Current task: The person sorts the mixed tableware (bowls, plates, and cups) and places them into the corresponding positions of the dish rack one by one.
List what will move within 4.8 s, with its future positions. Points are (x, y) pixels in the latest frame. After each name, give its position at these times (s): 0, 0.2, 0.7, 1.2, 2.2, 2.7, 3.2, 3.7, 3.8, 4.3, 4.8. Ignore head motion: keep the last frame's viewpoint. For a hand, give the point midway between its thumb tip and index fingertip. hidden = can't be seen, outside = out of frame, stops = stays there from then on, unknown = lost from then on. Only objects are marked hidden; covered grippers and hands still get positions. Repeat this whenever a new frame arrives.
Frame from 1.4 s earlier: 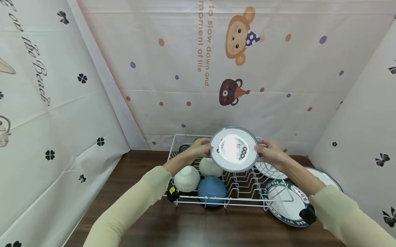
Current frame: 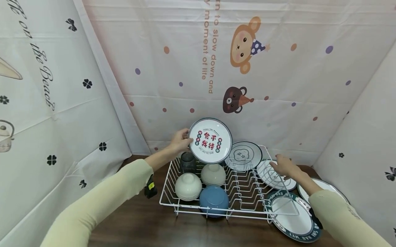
small white plate with red Chinese characters: (210, 141) (215, 142) (230, 142) (239, 146) (242, 155) (242, 158) (240, 159) (246, 157) (247, 158) (245, 163) (244, 164)
left hand: (195, 137) (202, 136) (219, 133) (229, 136) (236, 143) (235, 145) (234, 147) (238, 145) (239, 146) (239, 151) (238, 153)
right hand: (279, 161) (277, 167) (277, 175) stops

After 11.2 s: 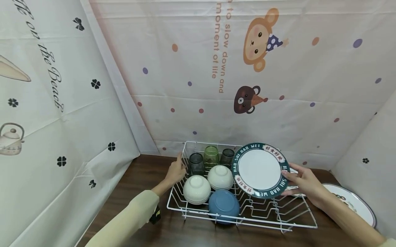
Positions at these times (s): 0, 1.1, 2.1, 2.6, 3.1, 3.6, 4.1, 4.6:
white plate with dark green lettered rim: (260, 170) (229, 175) (236, 160) (235, 159) (232, 158) (240, 155) (258, 158) (259, 162)
left hand: (182, 160) (193, 156) (215, 158) (216, 156) (215, 154) (224, 150) (245, 151) (249, 152)
right hand: (285, 168) (252, 169) (261, 157) (280, 157) (298, 178) (296, 183) (295, 187) (296, 187)

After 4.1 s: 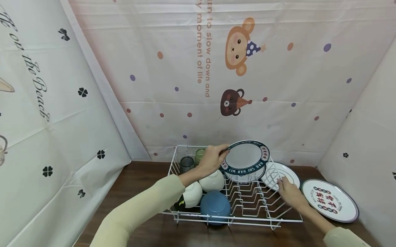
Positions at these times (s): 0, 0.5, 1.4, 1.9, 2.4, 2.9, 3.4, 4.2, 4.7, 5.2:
white plate with dark green lettered rim: (244, 158) (246, 162) (248, 169) (247, 170) (249, 171) (250, 173) (249, 174) stops
left hand: (232, 151) (236, 153) (239, 159) (237, 160) (240, 162) (241, 163) (240, 166) (238, 168) (238, 168) (235, 164)

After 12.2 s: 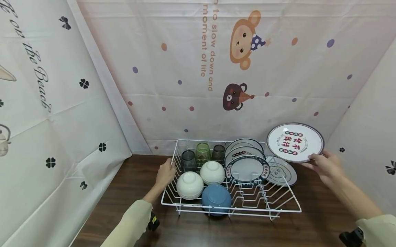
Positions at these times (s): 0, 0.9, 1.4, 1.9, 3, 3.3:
large white plate with red Chinese characters: (295, 143) (270, 148) (250, 148) (238, 153) (229, 161) (230, 161)
left hand: (174, 163) (174, 164) (175, 163) (171, 154) (210, 161) (211, 158)
right hand: (318, 154) (294, 154) (274, 147) (263, 149) (255, 157) (256, 157)

